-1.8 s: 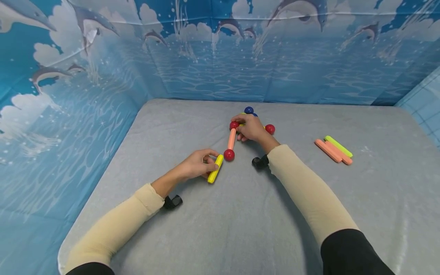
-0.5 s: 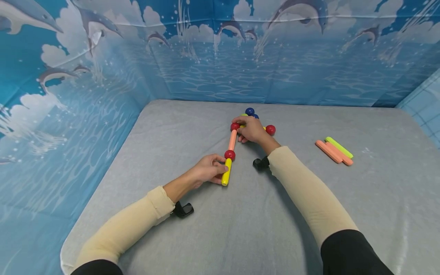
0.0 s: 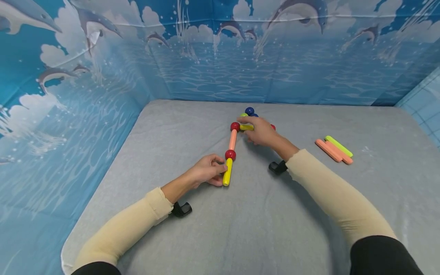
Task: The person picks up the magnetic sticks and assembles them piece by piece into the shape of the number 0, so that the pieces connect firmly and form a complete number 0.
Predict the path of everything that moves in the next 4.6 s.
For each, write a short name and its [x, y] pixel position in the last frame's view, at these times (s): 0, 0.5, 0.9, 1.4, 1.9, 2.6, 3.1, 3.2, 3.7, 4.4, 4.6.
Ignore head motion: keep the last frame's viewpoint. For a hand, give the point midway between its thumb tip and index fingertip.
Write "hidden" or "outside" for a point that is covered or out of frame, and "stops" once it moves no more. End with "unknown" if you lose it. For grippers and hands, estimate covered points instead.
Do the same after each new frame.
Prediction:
dark blue magnetic ball: [255, 115] [255, 115] [255, 115] [255, 115] [255, 115] [253, 118] [254, 119] [254, 119] [261, 113] [262, 150] [256, 171]
left hand: [233, 166] [225, 156] [231, 152] [238, 149] [240, 151] stops
right hand: [248, 128] [286, 137] [284, 136] [277, 122] [272, 118] [259, 117] [260, 117] [261, 117] [264, 111] [267, 150] [261, 173]

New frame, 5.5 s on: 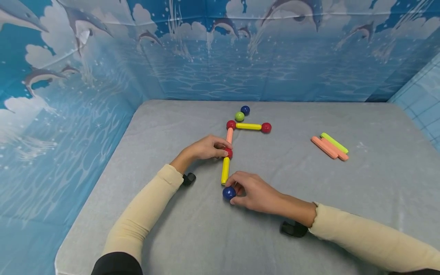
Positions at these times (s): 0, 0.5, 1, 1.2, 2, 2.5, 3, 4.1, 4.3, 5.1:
salmon pink magnetic stick: [324, 147] [324, 147] [324, 147] [324, 147] [324, 147] [324, 147] [324, 147] [317, 149] [313, 149] [278, 175]
left hand: [237, 151] [237, 151] [238, 152] [238, 152] [239, 152] [226, 163] [233, 192] stops
right hand: [235, 196] [235, 194] [236, 195] [235, 195] [234, 195] [281, 165] [336, 145] [323, 148] [318, 149] [283, 175]

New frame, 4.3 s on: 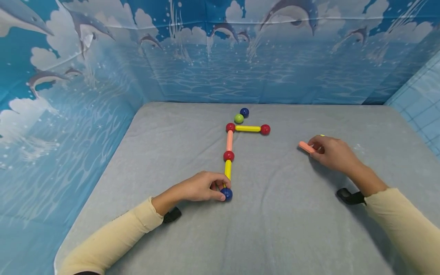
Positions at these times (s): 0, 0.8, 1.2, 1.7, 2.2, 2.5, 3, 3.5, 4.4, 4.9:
salmon pink magnetic stick: [311, 150] [278, 176] [266, 181] [256, 191] [250, 196] stops
salmon pink magnetic stick: [331, 148] [331, 148] [331, 148] [331, 148] [331, 148] [331, 148] [331, 148] [331, 148] [331, 148] [323, 140]
right hand: [316, 150] [282, 176] [270, 183] [258, 192] [253, 198] [250, 198] [250, 195] [251, 194] [326, 143] [331, 144]

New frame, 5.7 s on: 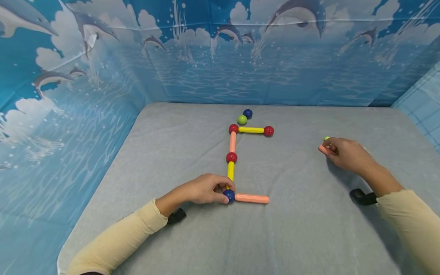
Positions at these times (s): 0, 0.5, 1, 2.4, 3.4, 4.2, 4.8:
salmon pink magnetic stick: [328, 152] [326, 155] [324, 159] [325, 167] stops
right hand: [332, 150] [330, 153] [326, 157] [294, 137] [249, 126] [248, 122] [249, 115]

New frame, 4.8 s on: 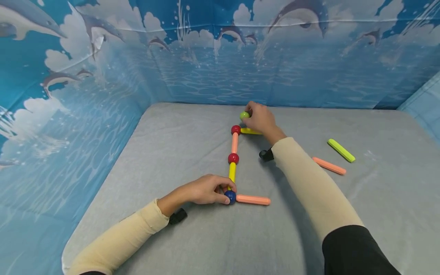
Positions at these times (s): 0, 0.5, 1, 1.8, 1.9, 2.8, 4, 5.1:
lime green magnetic ball: [245, 116] [262, 116] [283, 170] [282, 200] [281, 201] [277, 203] stops
left hand: [239, 199] [240, 199] [240, 199] [239, 200] [239, 200] [238, 184] [244, 157] [244, 157]
right hand: [252, 115] [266, 115] [288, 169] [285, 201] [285, 202] [280, 204] [334, 161] [323, 163]

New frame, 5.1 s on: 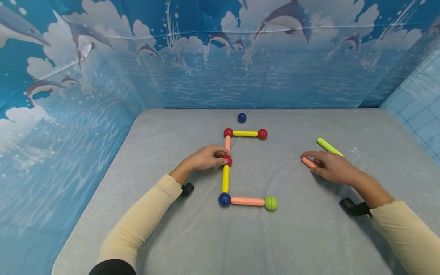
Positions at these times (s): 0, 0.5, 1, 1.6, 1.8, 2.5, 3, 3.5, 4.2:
salmon pink magnetic stick: [313, 166] [313, 169] [281, 173] [271, 177] [270, 179] [269, 184] stops
left hand: [236, 159] [236, 161] [236, 161] [235, 161] [235, 161] [235, 161] [234, 162] [236, 139] [246, 120]
right hand: [312, 163] [311, 162] [284, 165] [275, 169] [274, 170] [273, 175] stops

